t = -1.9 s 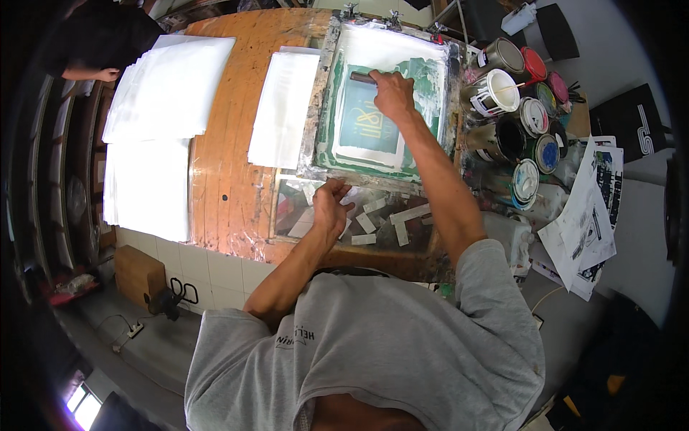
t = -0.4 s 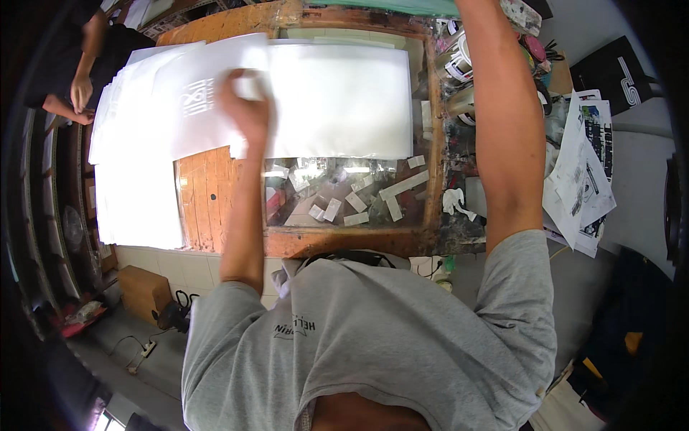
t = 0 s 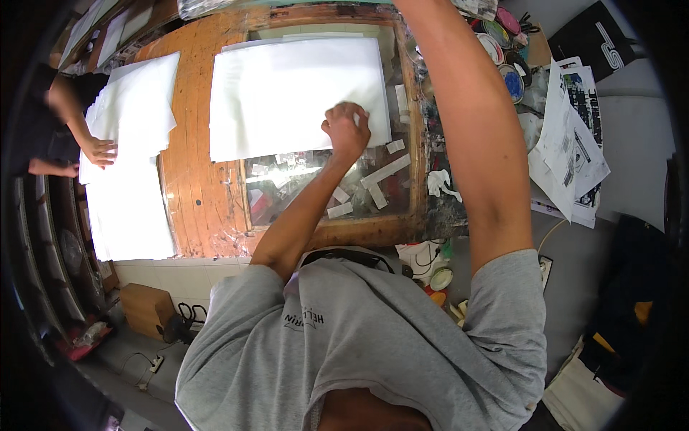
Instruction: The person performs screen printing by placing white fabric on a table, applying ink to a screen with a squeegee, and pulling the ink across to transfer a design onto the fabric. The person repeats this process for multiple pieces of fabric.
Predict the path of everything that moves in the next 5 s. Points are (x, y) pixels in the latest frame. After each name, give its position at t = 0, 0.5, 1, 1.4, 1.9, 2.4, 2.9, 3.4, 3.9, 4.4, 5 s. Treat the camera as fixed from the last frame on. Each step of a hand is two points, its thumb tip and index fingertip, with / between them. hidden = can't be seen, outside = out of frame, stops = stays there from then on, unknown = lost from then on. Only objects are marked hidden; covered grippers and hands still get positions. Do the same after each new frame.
green mesh printing screen frame: (291, 2) (301, 17) (311, 33) (318, 45) (328, 76) (328, 75) (316, 46) outside outside outside (285, 30)
small dark squeegee: hidden hidden hidden (307, 45) (318, 137) (313, 64) (309, 75) hidden hidden hidden hidden
translucent white sheet: (301, 97) (315, 95) (315, 99) (300, 117) hidden hidden hidden (299, 76) (143, 136) stops
translucent white sheet: hidden hidden hidden hidden hidden hidden hidden hidden (294, 96) (313, 91) (321, 90)
left hand: (367, 115)/(362, 111) (369, 133)/(361, 111) (366, 150)/(354, 126) (321, 133)/(306, 111) (305, 159)/(309, 159) (306, 163)/(308, 161) (282, 121)/(284, 112) (226, 93)/(224, 93) (373, 124)/(360, 116) (379, 135)/(378, 116) (366, 148)/(359, 126)

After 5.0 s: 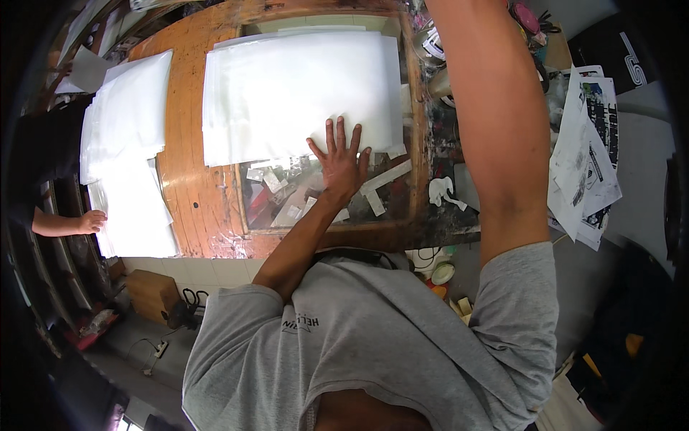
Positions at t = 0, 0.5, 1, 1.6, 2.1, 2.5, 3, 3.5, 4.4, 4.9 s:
green mesh printing screen frame: (266, 36) (315, 62) (319, 70) (330, 78) (325, 73) (307, 67) (260, 2) outside hidden hidden
small dark squeegee: hidden (309, 79) (302, 46) (311, 136) (309, 73) (299, 116) hidden hidden hidden hidden
translucent white sheet: (314, 95) hidden hidden hidden hidden hidden (312, 91) (68, 58) stops
translucent white sheet: hidden hidden hidden hidden hidden hidden hidden (291, 98) (311, 93) (311, 94)
left hand: (367, 150)/(359, 126) (282, 158)/(292, 141) (301, 166)/(304, 167) (301, 164)/(306, 164) (303, 167)/(307, 165) (289, 155)/(286, 140) (255, 98)/(249, 96) (342, 104)/(321, 95) (366, 140)/(357, 117) (369, 149)/(358, 127)
right hand: outside (310, 86)/(333, 65) (323, 53)/(305, 41) (325, 149)/(310, 134) (328, 81)/(313, 71) (312, 128)/(310, 109) outside outside unknown

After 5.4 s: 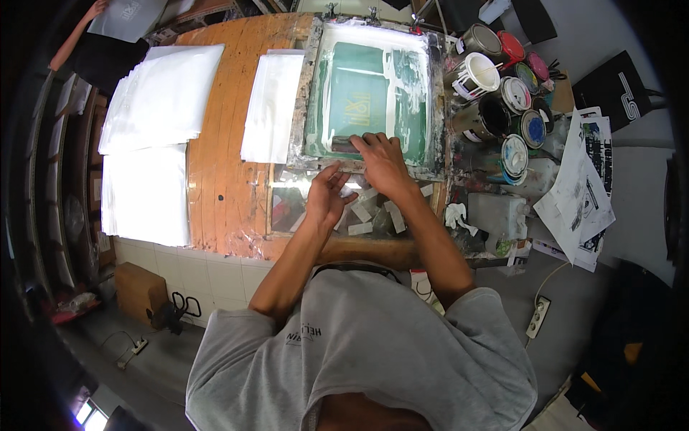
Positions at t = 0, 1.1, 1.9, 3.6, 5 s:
green mesh printing screen frame: (369, 99) (363, 96) (370, 8) hidden (368, 94)
small dark squeegee: (351, 145) (349, 128) hidden hidden (352, 75)
translucent white sheet: hidden hidden (360, 99) (146, 17) (146, 17)
left hand: (333, 164)/(337, 163) (333, 177)/(331, 178) (281, 101)/(278, 100) (394, 171)/(383, 146) (333, 173)/(337, 172)
right hand: (366, 156)/(356, 138) (369, 144)/(351, 123) outside outside (366, 87)/(354, 77)

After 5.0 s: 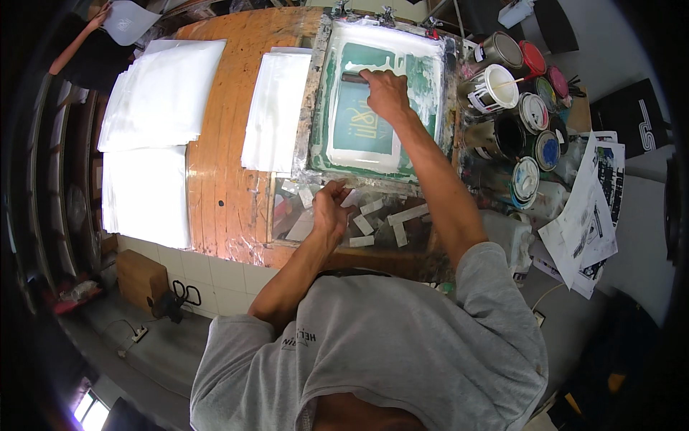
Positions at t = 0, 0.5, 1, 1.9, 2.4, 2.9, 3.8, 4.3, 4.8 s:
green mesh printing screen frame: (377, 101) (374, 102) (363, 23) (381, 33) (340, 1) (362, 56) (378, 108) stops
small dark squeegee: (361, 79) (361, 149) hidden hidden hidden hidden (357, 153) (354, 112) (383, 48)
translucent white sheet: hidden hidden (366, 118) (161, 105) (161, 105) (161, 105) hidden hidden hidden
translucent white sheet: hidden hidden hidden (343, 120) (347, 119) (362, 121) hidden hidden hidden
left hand: (337, 184)/(341, 181) (330, 176)/(336, 172) (295, 115)/(287, 111) (399, 152)/(393, 144) (407, 168)/(409, 153) (396, 183)/(397, 163) (337, 181)/(341, 177) (336, 188)/(338, 186) (338, 191)/(339, 188)
right hand: (375, 92)/(362, 81) (367, 164)/(372, 144) outside/(418, 4) outside outside outside (375, 170)/(362, 152) (372, 125)/(357, 111) (395, 59)/(387, 46)

